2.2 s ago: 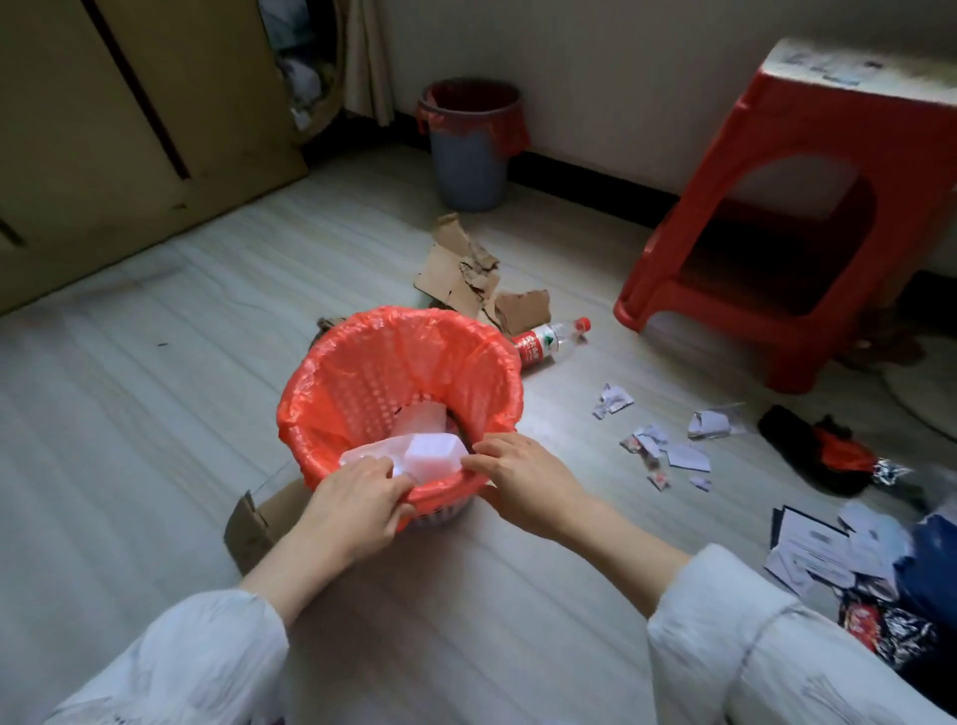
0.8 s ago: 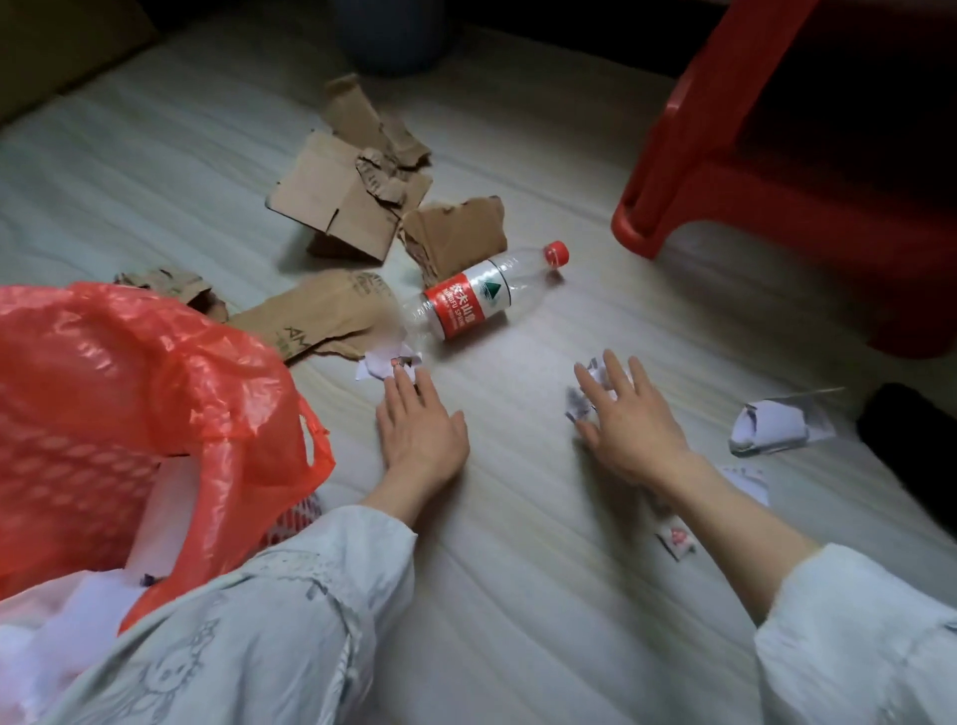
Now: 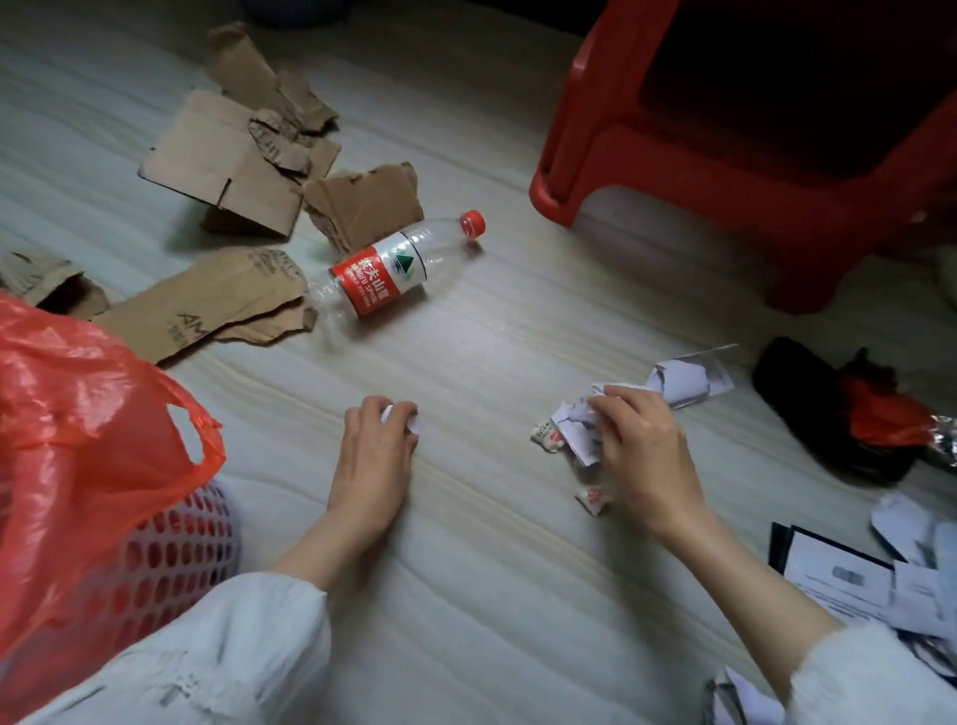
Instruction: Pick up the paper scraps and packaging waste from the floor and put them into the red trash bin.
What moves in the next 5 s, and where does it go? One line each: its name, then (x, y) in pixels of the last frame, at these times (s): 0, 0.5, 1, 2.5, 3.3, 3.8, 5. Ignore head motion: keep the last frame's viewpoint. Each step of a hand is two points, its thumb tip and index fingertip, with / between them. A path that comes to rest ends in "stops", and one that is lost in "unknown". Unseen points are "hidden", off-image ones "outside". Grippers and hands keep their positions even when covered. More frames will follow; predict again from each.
red-lined trash basket: (90, 501) (90, 501) (90, 501) (90, 501) (202, 426) (456, 385) (456, 385)
small white paper scrap: (398, 420) (583, 428) (534, 463) hidden hidden hidden hidden
bunch of torn paper scraps: (580, 428) (677, 469) (644, 493) outside hidden hidden hidden
tiny paper scrap: (656, 511) (656, 511) (656, 511) (656, 511) (656, 511) (656, 511) (654, 547)
left hand: (406, 439)/(410, 419) (570, 471)/(610, 421) (507, 490)/(516, 488) outside outside/(291, 721) outside (637, 569)/(654, 563)
right hand: (602, 429)/(592, 410) (580, 507)/(625, 443) (624, 518)/(607, 511) outside outside outside/(885, 720) (673, 425)/(690, 370)

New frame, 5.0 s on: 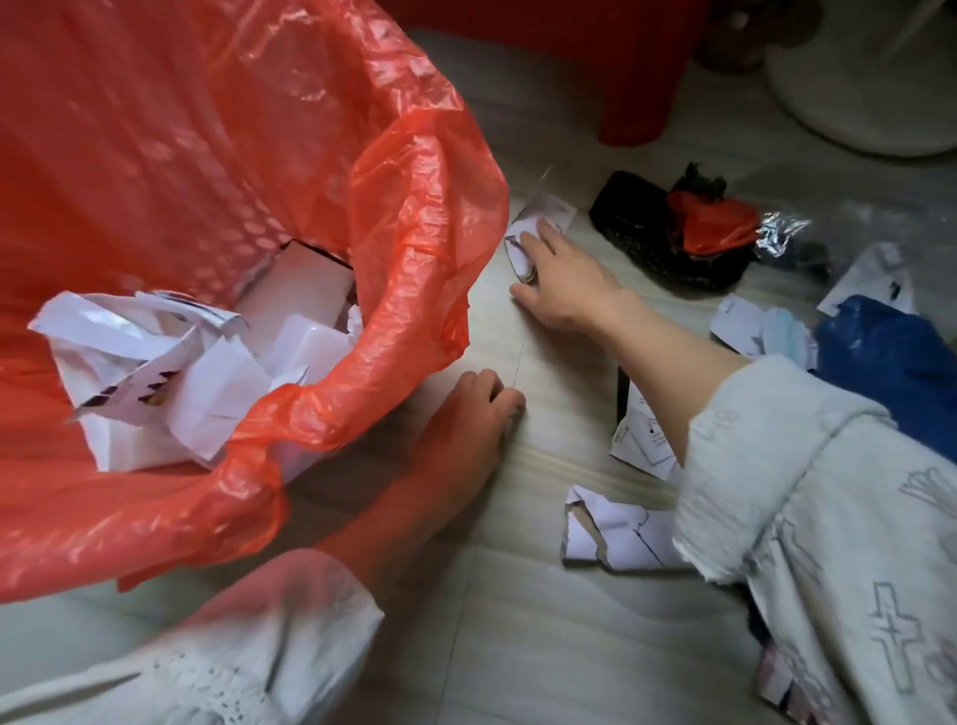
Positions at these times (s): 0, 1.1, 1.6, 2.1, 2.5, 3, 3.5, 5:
folded white paper packaging: (529, 242) (514, 452) (554, 390) hidden hidden hidden hidden hidden
tiny paper scrap: (508, 404) (443, 480) hidden hidden hidden hidden hidden hidden
rolled white paper: (621, 534) (621, 534) (621, 534) (621, 534) (652, 539) (623, 528) (597, 293) hidden
black and red foil snack wrapper: (781, 526) (781, 526) (781, 526) (781, 526) (781, 526) (764, 550) (950, 486) outside
left hand: (486, 424)/(506, 417) (430, 492)/(453, 477) (90, 365)/(205, 319) (308, 431)/(479, 295) (639, 601)/(668, 536) (611, 581)/(674, 548) (664, 510)/(715, 285) outside
right hand: (513, 282)/(524, 224) (523, 468)/(542, 488) (546, 355)/(578, 404) (809, 544)/(745, 446) (827, 644)/(843, 545) (818, 602)/(771, 512) outside unknown

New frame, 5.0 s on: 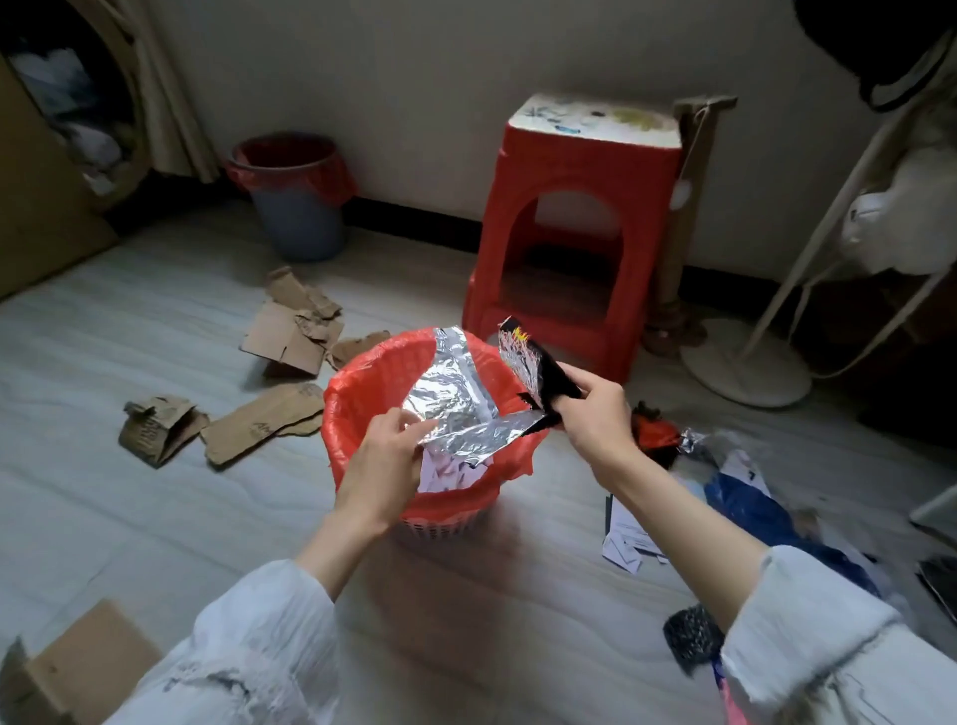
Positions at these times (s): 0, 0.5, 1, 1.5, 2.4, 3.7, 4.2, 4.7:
black and red foil snack wrapper: (486, 392) (437, 430) (466, 456) stops
pink plastic mailer bag: (731, 703) (731, 703) (731, 703) (731, 703) outside outside outside outside
left hand: (410, 450)/(434, 418) (426, 484)/(414, 476) (515, 480)/(515, 453) outside outside outside outside outside
right hand: (548, 389)/(530, 371) (447, 446)/(452, 409) (592, 509)/(588, 449) outside outside outside outside outside

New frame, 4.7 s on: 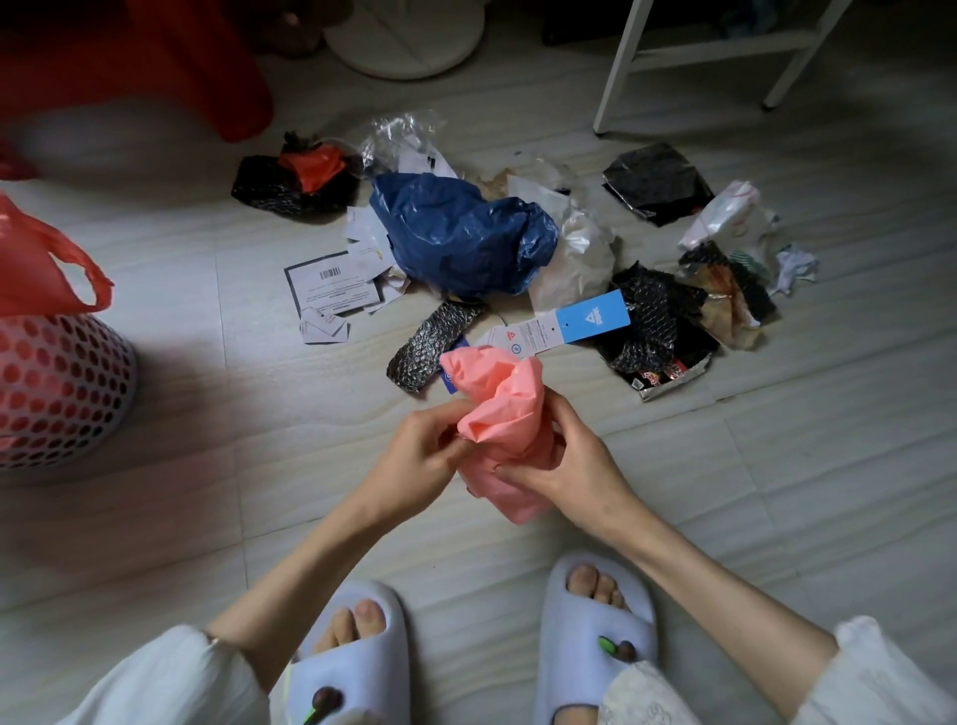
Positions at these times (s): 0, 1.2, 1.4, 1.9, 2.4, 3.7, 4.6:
red-lined trash basket: (57, 336) (57, 336) (57, 336) (70, 334) (129, 357) (63, 358) (63, 358)
pink plastic mailer bag: (501, 426) (2, 220) outside outside (80, 385) (40, 384) (106, 395)
left hand: (480, 434)/(502, 433) outside outside outside (135, 421)/(138, 386) (8, 400)/(51, 338) (121, 411)/(123, 350)
right hand: (488, 473)/(517, 385) (175, 306)/(127, 193) outside outside/(25, 411) (117, 424)/(100, 426) (112, 477)/(88, 401) (96, 479)/(71, 403)

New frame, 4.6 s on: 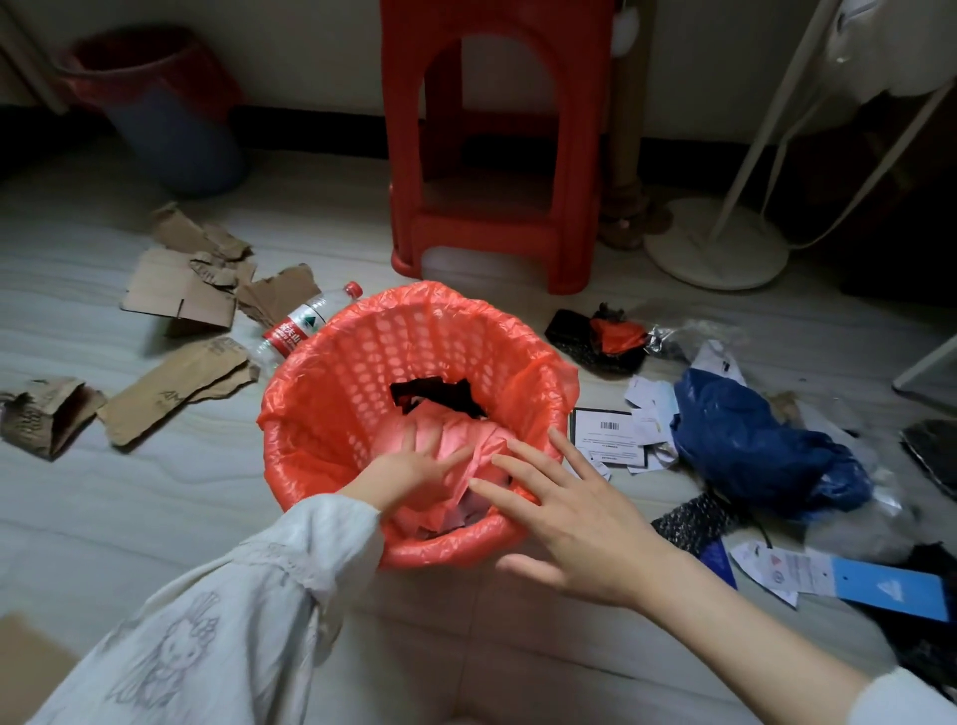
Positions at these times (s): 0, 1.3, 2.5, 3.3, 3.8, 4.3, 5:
red-lined trash basket: (416, 423) (416, 423) (416, 423) (416, 423) (416, 423) (412, 424) (439, 358)
pink plastic mailer bag: (437, 460) (414, 455) stops
black bubble wrap strip with dark blue tag: (697, 526) (706, 525) (661, 587) (709, 462) (432, 342) (433, 311) (433, 311)
blue and white clothing tags: (834, 578) (800, 574) (821, 600) (777, 471) (519, 290) (496, 294) (496, 294)
left hand: (451, 482)/(465, 434) (681, 567)/(724, 537) (641, 599)/(669, 572) (732, 455)/(745, 433) (442, 335)/(444, 303) (392, 400)/(350, 343) (427, 375)/(425, 411)
right hand: (497, 561)/(482, 484) (807, 608)/(794, 558) (845, 678)/(813, 624) (855, 479)/(871, 506) (587, 267)/(591, 266) (501, 529)/(487, 513) (559, 413)/(531, 361)

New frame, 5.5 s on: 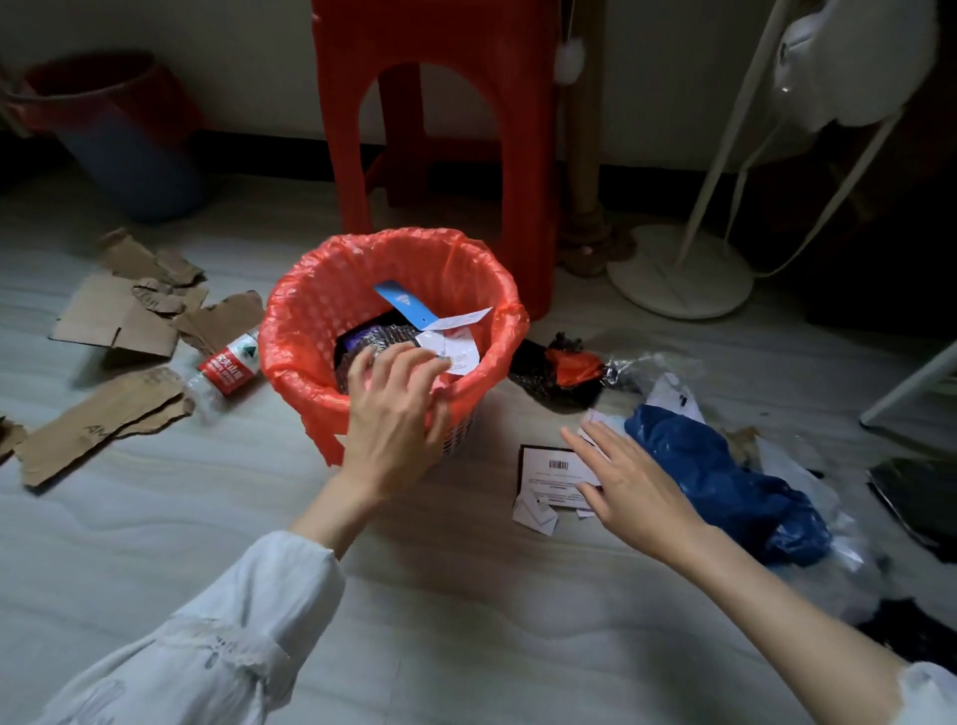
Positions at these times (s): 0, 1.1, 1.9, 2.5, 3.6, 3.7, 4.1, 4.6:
black-edged barcode card: (556, 475) (516, 507) (498, 505) (536, 478) (345, 316) stops
torn white paper label: (602, 476) (602, 476) (569, 521) (628, 474) (432, 319) stops
white and pale blue paper scrap: hidden (590, 442) (590, 442) (590, 442) (590, 442) (590, 442) (600, 428) (580, 469)
crumpled white paper pieces: hidden hidden (622, 485) (622, 485) (622, 485) (622, 485) (657, 472) (659, 481)
left hand: (440, 389)/(444, 364) (494, 576)/(502, 518) (465, 536)/(485, 512) (510, 493)/(527, 464) (536, 478)/(553, 474) (540, 497)/(557, 482) (590, 481)/(606, 448) (590, 543)/(575, 502)
right hand: (575, 474)/(563, 415) (581, 561)/(579, 505) (603, 537)/(599, 525) (637, 494)/(633, 515) (612, 480)/(609, 471) (598, 510)/(600, 473) (637, 553)/(648, 525) (632, 521)/(656, 490)

